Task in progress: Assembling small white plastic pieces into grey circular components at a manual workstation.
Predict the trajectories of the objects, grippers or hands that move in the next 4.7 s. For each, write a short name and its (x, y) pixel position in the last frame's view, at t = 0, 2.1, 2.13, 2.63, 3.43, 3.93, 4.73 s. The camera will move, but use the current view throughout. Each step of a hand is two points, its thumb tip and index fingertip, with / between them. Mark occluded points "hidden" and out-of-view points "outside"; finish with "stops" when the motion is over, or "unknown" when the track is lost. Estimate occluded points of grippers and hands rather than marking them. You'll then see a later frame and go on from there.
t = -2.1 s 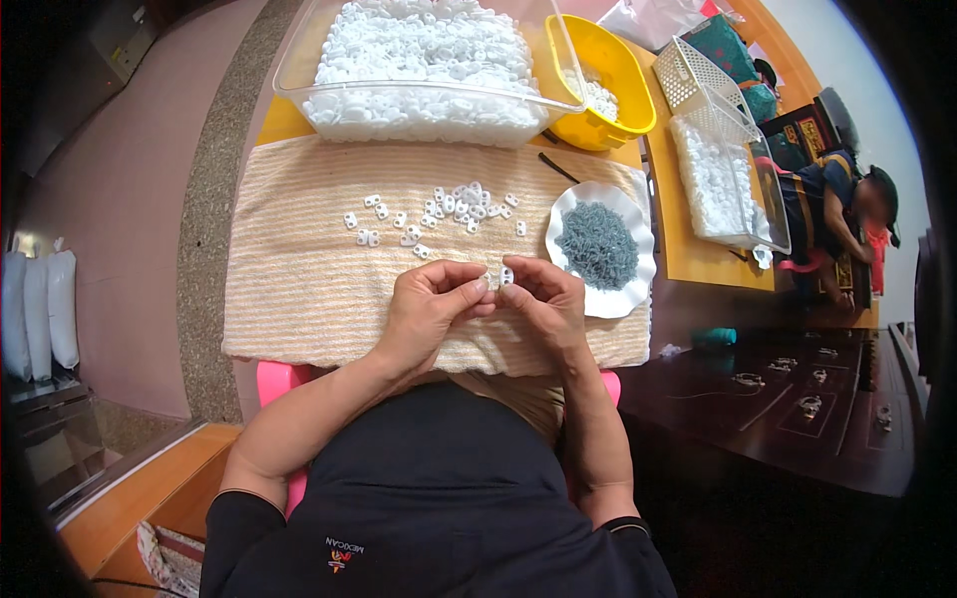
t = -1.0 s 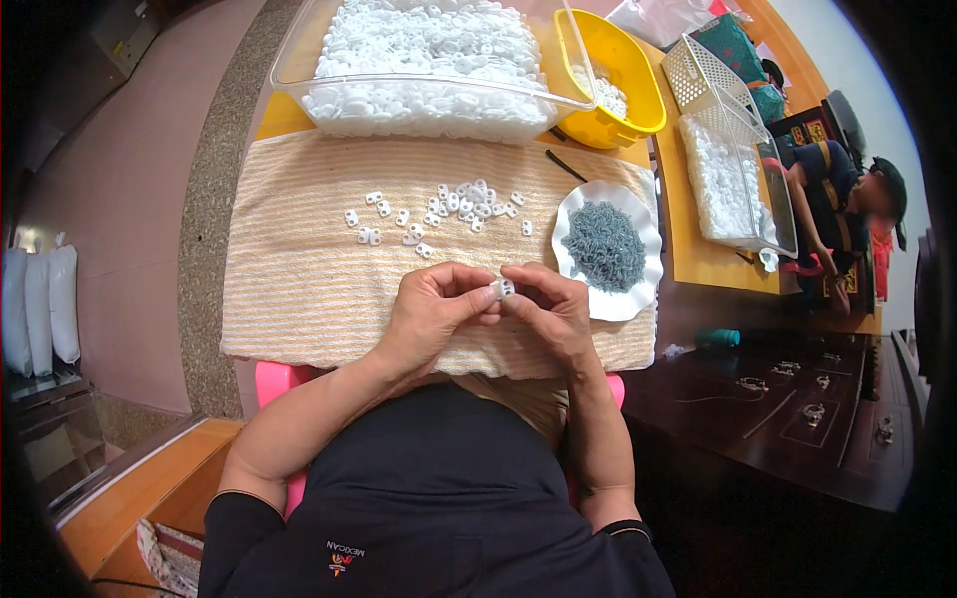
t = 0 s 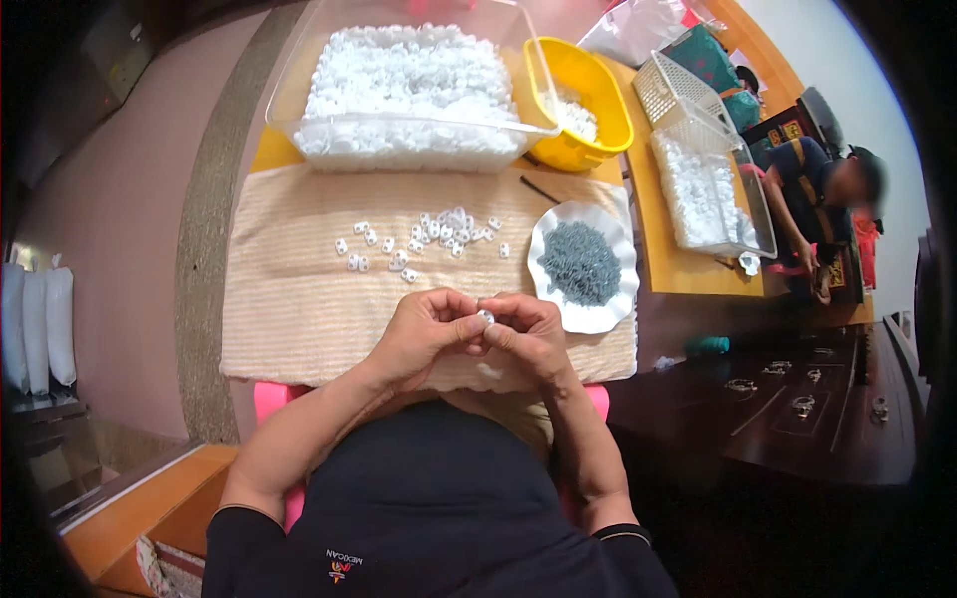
small white plastic insert: (504, 250) (478, 295) (479, 295) (485, 308) (483, 320) stops
left hand: (480, 320)/(480, 316) (468, 294)/(478, 295) (469, 297)/(479, 296) (475, 311)/(480, 303) (472, 313)/(474, 308) stops
right hand: (487, 328)/(480, 307) (486, 309)/(482, 296) (487, 311)/(482, 298) (488, 322)/(487, 305) (491, 330)/(498, 312) (492, 327)/(499, 318) (557, 320)/(570, 304)

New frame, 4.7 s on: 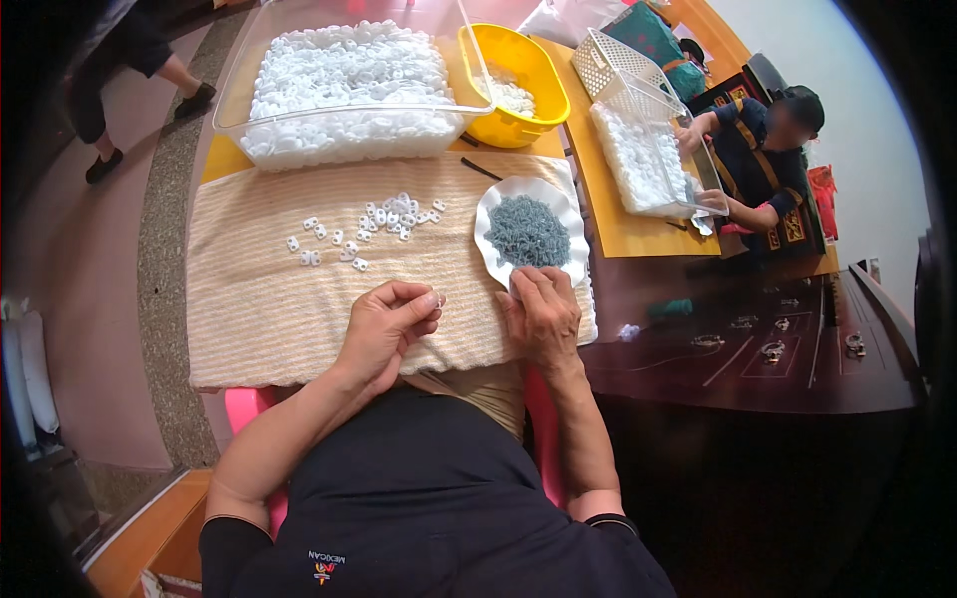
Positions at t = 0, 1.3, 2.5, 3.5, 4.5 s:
small white plastic insert: (440, 299) (440, 303) (458, 313) stops
left hand: (429, 297)/(430, 293) (430, 299)/(430, 296) (446, 313)/(453, 307) (445, 325)/(444, 319) (451, 322)/(448, 316)
right hand: (511, 293)/(521, 275) (523, 307)/(518, 297) (470, 311)/(475, 296) (464, 314)/(461, 297) (465, 319)/(475, 306)

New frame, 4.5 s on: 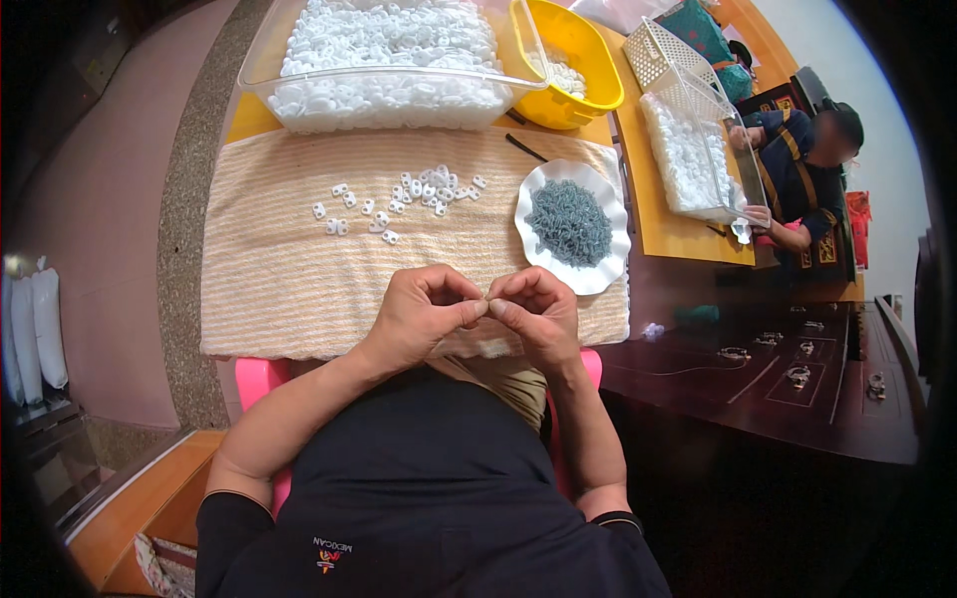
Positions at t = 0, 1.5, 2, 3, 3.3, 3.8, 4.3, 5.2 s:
small white plastic insert: (486, 303) (481, 291) (483, 287) (479, 291) (480, 294) (475, 288) stops
left hand: (482, 308)/(479, 300) (475, 293)/(478, 284) (477, 290)/(478, 284) (473, 294)/(472, 287) (474, 297)/(472, 290) (472, 293)/(470, 286) (469, 289)/(469, 285) (466, 285)/(474, 274)
right hand: (496, 305)/(509, 293) (503, 289)/(496, 287) (494, 289)/(488, 284) (490, 292)/(479, 294) (490, 295)/(485, 295) (564, 252)/(566, 249) (484, 296)/(481, 282) (492, 284)/(490, 278)

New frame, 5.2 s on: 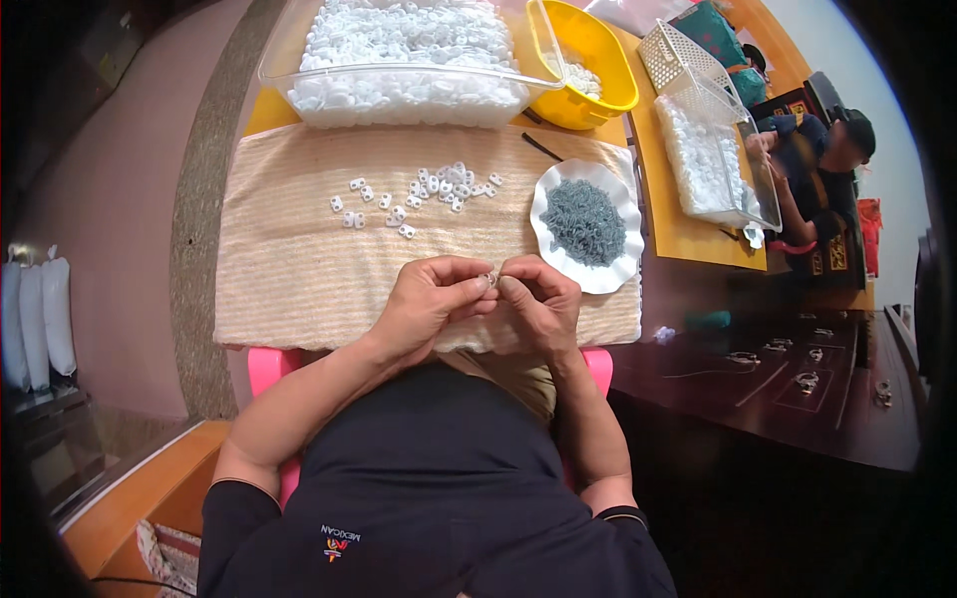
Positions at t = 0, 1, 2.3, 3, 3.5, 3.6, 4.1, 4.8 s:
small white plastic insert: (490, 280) (491, 284) (490, 278) (512, 303) (509, 295) (506, 294) (490, 274) (462, 249)
white two-hole plastic shell: hidden hidden hidden hidden hidden hidden (465, 206) (473, 232)
left hand: (481, 281)/(489, 271) (483, 286)/(490, 276) (481, 279)/(487, 270) (502, 307)/(512, 293) (501, 302)/(508, 287) (499, 301)/(507, 286) (482, 277)/(489, 267) (454, 253)/(457, 240)
right hand: (506, 281)/(504, 275) (502, 285)/(502, 282) (509, 269)/(505, 270) (464, 198)/(467, 180) (456, 205)/(462, 194) (456, 206)/(461, 195) (476, 208)/(474, 201) (480, 244)/(477, 222)

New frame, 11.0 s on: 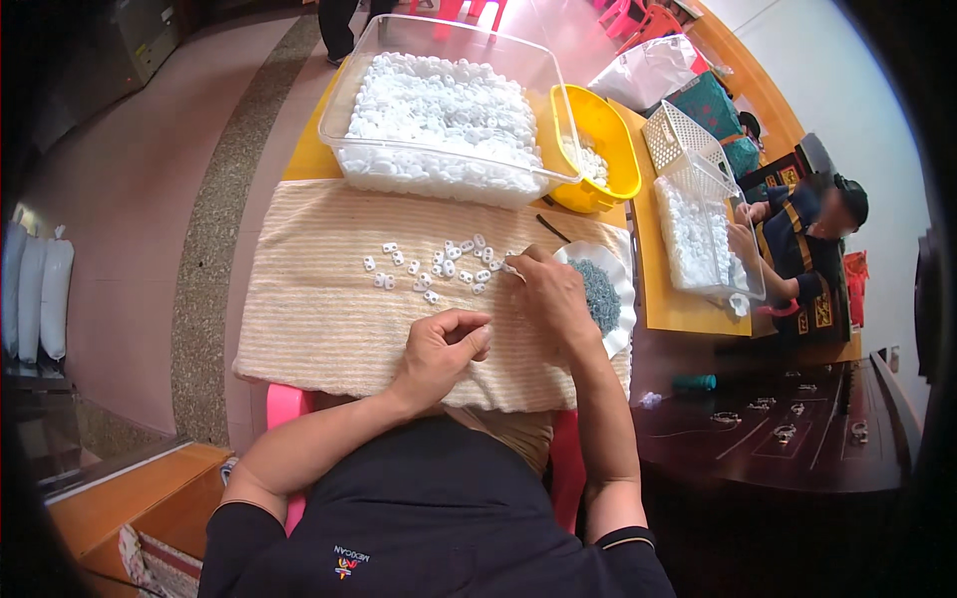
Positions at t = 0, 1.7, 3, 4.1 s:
small white plastic insert: (508, 268) (491, 333) (493, 338) (498, 339)
right hand: (517, 276)/(515, 265) (552, 339)/(563, 323) (549, 329)/(554, 330) (506, 337)/(501, 333)

